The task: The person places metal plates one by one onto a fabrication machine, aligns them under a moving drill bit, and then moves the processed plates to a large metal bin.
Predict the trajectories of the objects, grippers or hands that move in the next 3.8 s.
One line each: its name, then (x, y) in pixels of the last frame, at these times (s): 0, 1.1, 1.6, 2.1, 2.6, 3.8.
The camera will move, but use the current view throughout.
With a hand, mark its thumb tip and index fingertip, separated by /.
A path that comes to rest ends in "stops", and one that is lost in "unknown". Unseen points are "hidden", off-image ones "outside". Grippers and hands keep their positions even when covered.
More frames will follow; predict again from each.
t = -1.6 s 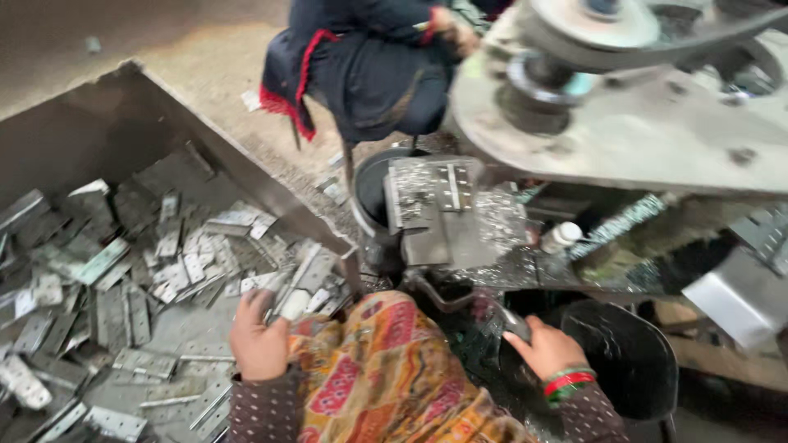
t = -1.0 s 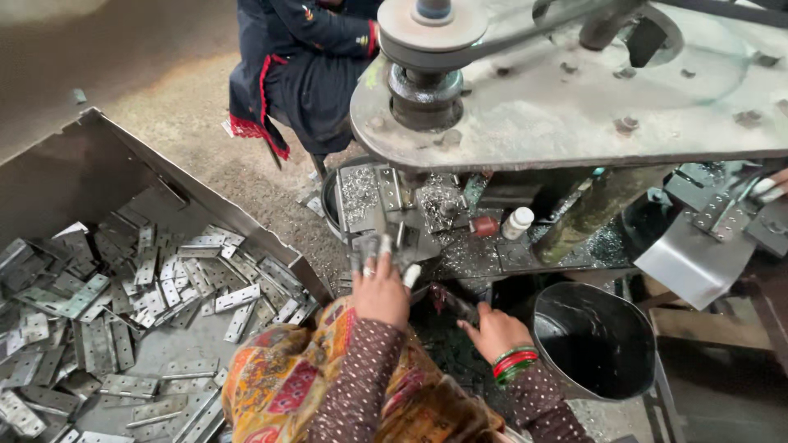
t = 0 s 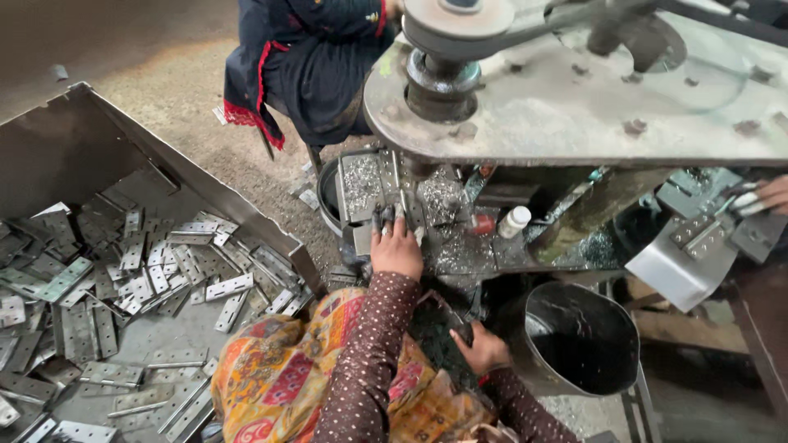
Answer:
steel hinge plate: (399, 212) (397, 195) (398, 183) (403, 209) (417, 220) (403, 209)
drill feed lever with wrapped handle: (456, 322) (457, 329) (456, 320) (461, 302) (462, 300) (458, 316)
left hand: (412, 242)/(408, 239) (404, 218)/(402, 221) (403, 210)/(403, 216) (422, 241)/(415, 248) (418, 248)/(417, 235) (414, 234)/(408, 225)
right hand: (453, 335)/(470, 329) (453, 334)/(470, 329) (454, 331)/(472, 330) (460, 317)/(483, 317) (458, 315)/(482, 316) (455, 331)/(473, 328)

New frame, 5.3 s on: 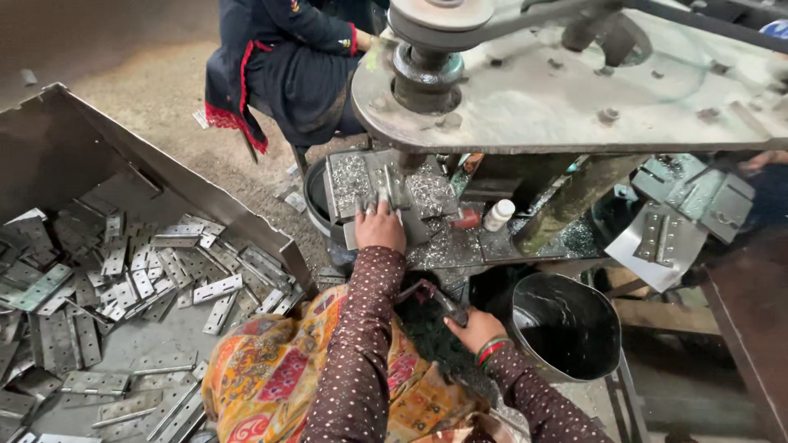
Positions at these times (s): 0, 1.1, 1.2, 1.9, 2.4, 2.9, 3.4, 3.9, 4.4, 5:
steel hinge plate: (387, 191) (387, 184) (386, 192) (273, 269) (257, 280) (254, 282) (268, 280) (303, 280) (296, 275) (211, 260)
drill feed lever with wrapped handle: (448, 305) (443, 315) (443, 321) (449, 287) (452, 286) (454, 283) (454, 282) (456, 279) (454, 274) (466, 281)
left hand: (396, 214)/(389, 219) (398, 211)/(392, 217) (396, 215)/(393, 217) (286, 276)/(278, 263) (229, 291)/(231, 281) (251, 299)/(242, 280) (250, 290)/(245, 279) (314, 296)/(308, 286) (302, 283)/(286, 265) (221, 280)/(217, 265)
right hand: (446, 321)/(466, 316) (441, 329)/(458, 326) (440, 331)/(455, 328) (455, 304)/(478, 297) (456, 300)/(479, 295) (459, 297)/(482, 293) (461, 298)/(484, 291) (460, 299)/(483, 289) (459, 290)/(485, 279) (467, 297)/(497, 294)

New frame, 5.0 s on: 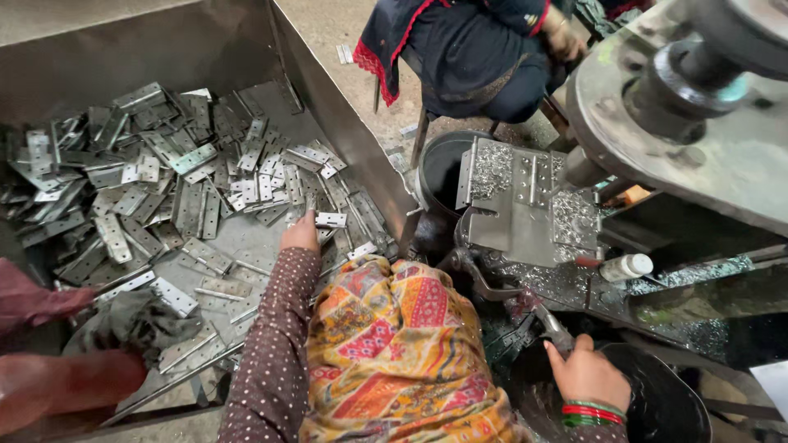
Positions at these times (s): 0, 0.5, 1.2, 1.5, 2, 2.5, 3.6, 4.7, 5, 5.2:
steel hinge plate: (329, 219) (329, 219) (329, 219) (329, 219) (308, 245) (312, 277) (518, 383) (491, 382) (481, 384) (485, 384)
drill feed lever with wrapped handle: (553, 326) (561, 331) (561, 333) (560, 334) (562, 335) (553, 331) (568, 355) stops
left hand: (310, 229)/(311, 213) (312, 228)/(313, 217) (308, 229)/(313, 212) (308, 228)/(312, 213) (310, 253)/(315, 238) (339, 287)/(316, 270) (462, 381)/(461, 343) (457, 384)/(442, 347) (427, 378)/(430, 349) (426, 376)/(424, 340)
right hand: (549, 344)/(584, 355) (558, 348)/(593, 356) (558, 351)/(593, 359) (558, 349)/(594, 357) (561, 351)/(595, 358) (542, 345)/(579, 330) (497, 362)/(491, 337) (485, 360)/(476, 344) (491, 364)/(479, 345) (500, 362)/(480, 345)

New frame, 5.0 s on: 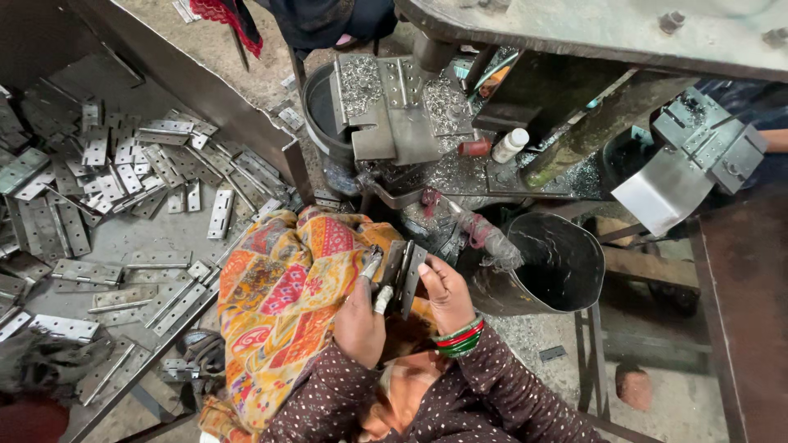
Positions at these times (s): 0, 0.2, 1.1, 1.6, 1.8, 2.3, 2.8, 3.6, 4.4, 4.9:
steel hinge plate: (404, 278) (406, 276) (440, 228) (413, 146) (410, 136) (406, 131) (405, 119) (399, 106) stops
drill feed lever with wrapped handle: (488, 237) (488, 237) (488, 237) (468, 227) (458, 234) (448, 249) (449, 252) (446, 252) (454, 239) (444, 253)
left hand: (373, 302)/(368, 276) (371, 301)/(359, 270) (440, 256)/(448, 238) (425, 176)/(413, 162) (415, 169)/(409, 158) (411, 169)/(405, 160) (412, 156)/(408, 146) (404, 148)/(401, 144) (403, 137)/(399, 135) (402, 134)/(398, 130)
right hand: (423, 268)/(410, 257) (429, 262)/(409, 255) (481, 242)/(455, 246) (470, 250)/(492, 235) (457, 250)/(477, 240) (445, 262)/(464, 258) (445, 265)/(462, 261) (443, 269)/(463, 266) (451, 258)/(473, 255) (442, 266)/(461, 263)

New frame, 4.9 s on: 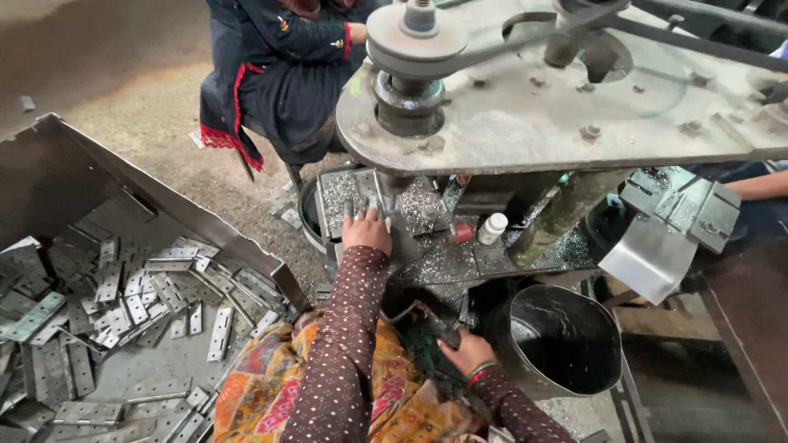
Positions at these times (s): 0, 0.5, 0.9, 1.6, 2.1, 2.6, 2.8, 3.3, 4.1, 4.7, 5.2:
steel hinge plate: (376, 197) (394, 243) (397, 228) (389, 228) (386, 226) (385, 216) (385, 213) (380, 208) (375, 199) (277, 295) (181, 417)
drill feed lever with wrapped handle: (440, 327) (453, 305) (451, 309) (446, 313) (443, 318) (442, 318) (448, 312) (442, 324) (446, 324) (455, 309) (473, 293)
left hand: (381, 224)/(379, 220) (406, 268)/(406, 254) (411, 234)/(405, 224) (402, 250)/(394, 240) (396, 246)/(388, 235) (396, 247)/(388, 238) (397, 244)/(388, 233) (392, 239)/(388, 236) (387, 237)/(385, 236) (282, 320)/(276, 307) (183, 438)/(169, 429)
right hand: (439, 341)/(458, 336) (451, 323)/(478, 318) (451, 328)/(477, 322) (447, 332)/(473, 325) (442, 333)/(464, 328) (441, 332)/(458, 326) (447, 328)/(467, 322) (441, 336)/(458, 333) (444, 343)/(463, 339) (454, 325)/(478, 322) (473, 309)/(499, 305)

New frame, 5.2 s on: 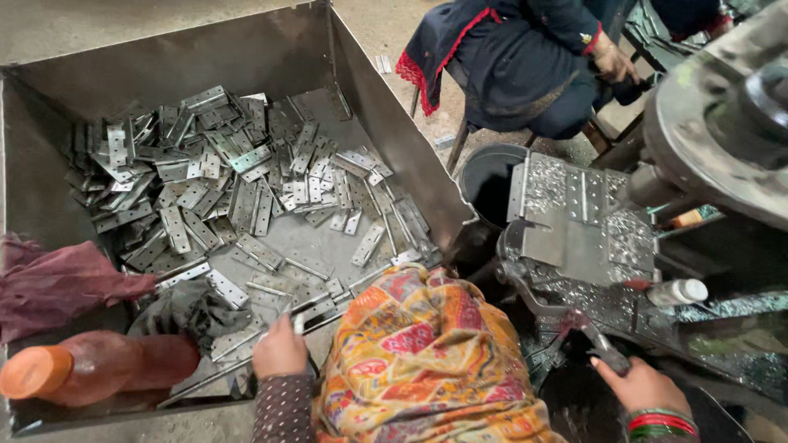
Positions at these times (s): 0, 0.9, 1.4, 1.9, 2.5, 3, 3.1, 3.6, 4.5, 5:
steel hinge plate: hidden (334, 207) (337, 248) (341, 258) (555, 280) (553, 246) (554, 239) (556, 236) (554, 214) (556, 212)
drill feed lever with wrapped handle: (602, 346) (618, 363) (604, 355) (587, 349) (572, 348) (579, 351) (576, 353) (559, 359) (553, 366) (554, 365)
left hand: (295, 328)/(288, 314) (332, 217)/(329, 199) (323, 259)/(323, 239) (326, 264)/(335, 250) (554, 311)/(568, 294) (556, 277)/(549, 261) (557, 271)/(549, 257) (556, 268)/(550, 255) (550, 248)/(544, 242) (552, 248)/(546, 242)
right hand: (597, 362)/(625, 373) (603, 374)/(620, 376) (595, 369)/(619, 378) (581, 362)/(611, 378) (566, 364)/(596, 375) (572, 367)/(600, 381) (570, 368)/(598, 380) (556, 369)/(581, 375) (546, 375)/(565, 376) (546, 378)/(565, 384)

